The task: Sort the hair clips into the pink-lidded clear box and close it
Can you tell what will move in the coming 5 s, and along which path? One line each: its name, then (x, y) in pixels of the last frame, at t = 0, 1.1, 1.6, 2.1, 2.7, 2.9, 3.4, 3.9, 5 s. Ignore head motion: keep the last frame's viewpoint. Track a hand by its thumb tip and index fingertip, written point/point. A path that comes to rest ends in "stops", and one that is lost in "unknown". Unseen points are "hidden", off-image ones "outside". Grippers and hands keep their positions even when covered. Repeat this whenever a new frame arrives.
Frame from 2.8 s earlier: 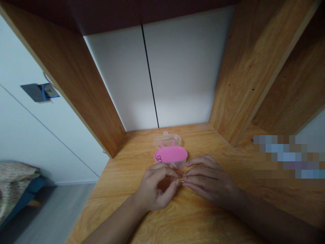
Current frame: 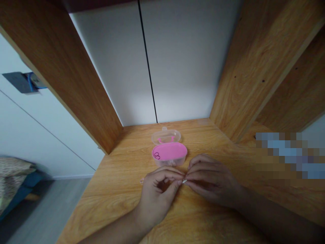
left hand: (182, 181)/(185, 181) (179, 181)/(182, 169) (177, 179)/(178, 168) (181, 182)/(182, 170) (181, 182)/(184, 177) (181, 181)/(184, 177) (182, 183)/(183, 181) (182, 181)/(180, 181) (178, 183)/(184, 181)
right hand: (187, 182)/(186, 182) (188, 181)/(183, 179) (188, 181)/(193, 175) (187, 182)/(184, 177) (186, 183)/(183, 180) (187, 180)/(183, 176) (190, 181)/(183, 180) (189, 181)/(183, 181) (187, 182)/(182, 177)

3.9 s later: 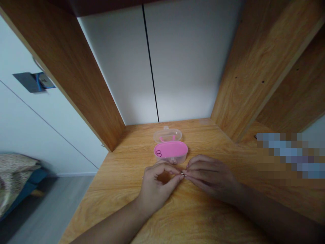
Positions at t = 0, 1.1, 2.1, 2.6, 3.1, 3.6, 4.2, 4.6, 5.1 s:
pair of yellow hair ties: (184, 174) (184, 175) (166, 154) stops
pair of green hair ties: hidden hidden hidden (151, 176) (167, 177) (188, 179) (187, 183) (187, 178) (186, 178)
left hand: (183, 176)/(181, 177) (179, 179)/(185, 177) (158, 151)/(161, 150) (148, 178)/(148, 173) (153, 178)/(152, 180) (188, 178)/(185, 186) (188, 177)/(184, 184) (187, 177)/(186, 181) (183, 183)/(188, 178)
right hand: (190, 177)/(184, 176) (188, 178)/(183, 172) (188, 167)/(178, 151) (189, 165)/(181, 146) (190, 163)/(184, 146) (194, 186)/(185, 176) (188, 186)/(183, 177) (188, 181)/(184, 177) (189, 182)/(187, 177)

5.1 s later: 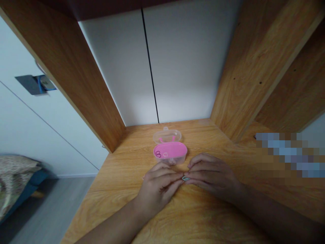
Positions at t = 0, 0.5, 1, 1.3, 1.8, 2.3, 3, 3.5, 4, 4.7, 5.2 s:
left hand: (182, 183)/(188, 178) (180, 182)/(187, 179) (179, 181)/(182, 180) (178, 180)/(183, 181) (181, 181)/(184, 182) (179, 179)/(182, 179) (179, 178)/(183, 175) (179, 181)/(182, 180) (181, 182)/(183, 184) (182, 180)/(184, 178) (179, 177)/(180, 175)

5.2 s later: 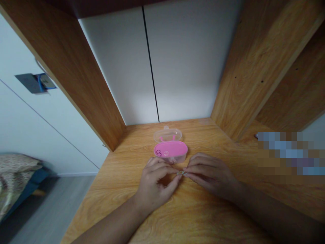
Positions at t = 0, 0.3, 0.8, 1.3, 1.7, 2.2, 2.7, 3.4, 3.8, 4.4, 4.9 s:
pair of green hair ties: (181, 172) (184, 176) (185, 178) (184, 175) (183, 176) (183, 176) (183, 174) (183, 175) (183, 176) (182, 176) (161, 152)
left hand: (179, 175)/(181, 174) (182, 178)/(183, 177) (183, 181)/(187, 178) (182, 178)/(183, 177) (182, 179)/(186, 176) (182, 180)/(187, 177) (181, 178)/(184, 174) (183, 179)/(187, 175) (183, 180)/(187, 176) (181, 178)/(181, 179) (160, 154)/(161, 157)
right hand: (189, 175)/(185, 173) (188, 180)/(186, 175) (187, 181)/(186, 177) (187, 180)/(184, 175) (188, 178)/(185, 176) (188, 176)/(185, 175) (188, 176)/(185, 175) (188, 176)/(184, 175) (188, 176)/(184, 175) (187, 177)/(185, 177) (188, 164)/(179, 152)

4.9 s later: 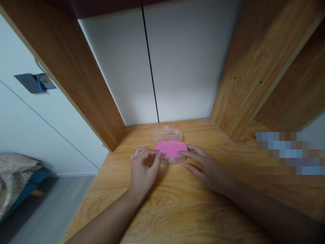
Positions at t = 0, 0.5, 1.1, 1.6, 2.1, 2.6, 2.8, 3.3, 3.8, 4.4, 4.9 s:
clear box with pink tray: (170, 148) (168, 155) (168, 155) (168, 154) (171, 150) stops
pair of green hair ties: (161, 152) (162, 156) (158, 154) (162, 151) (166, 148) stops
pair of pink hair ties: hidden hidden hidden hidden (144, 177) hidden hidden hidden (155, 174) (191, 191) (193, 187)
left hand: (160, 154)/(161, 157) (160, 155)/(160, 157) (156, 153)/(160, 152) (157, 154)/(163, 156) (141, 156)/(144, 158) (145, 180)/(142, 181) (145, 181)/(144, 182) (149, 178)/(149, 176) (151, 176)/(154, 179) (187, 196)/(189, 204) (187, 192)/(195, 191)
right hand: (188, 164)/(179, 153) (187, 163)/(182, 163) (188, 163)/(182, 162) (188, 162)/(182, 161) (190, 157)/(186, 154) (192, 155)/(187, 147) (192, 155)/(187, 147) (195, 154)/(189, 147) (197, 154)/(190, 149) (204, 169)/(194, 166) unknown

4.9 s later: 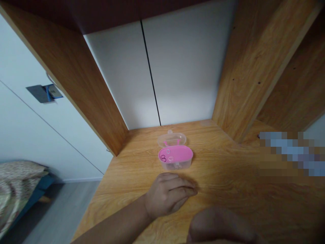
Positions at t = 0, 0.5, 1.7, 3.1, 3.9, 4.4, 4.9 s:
pair of pink hair ties: (197, 190) (190, 181) (183, 174) (181, 176) (181, 172) stops
left hand: (190, 195)/(198, 194) (187, 181)/(193, 181) (178, 179)/(182, 175) (182, 179)/(186, 179) (176, 177)/(181, 172) (175, 176)/(177, 171) (178, 178)/(180, 172)

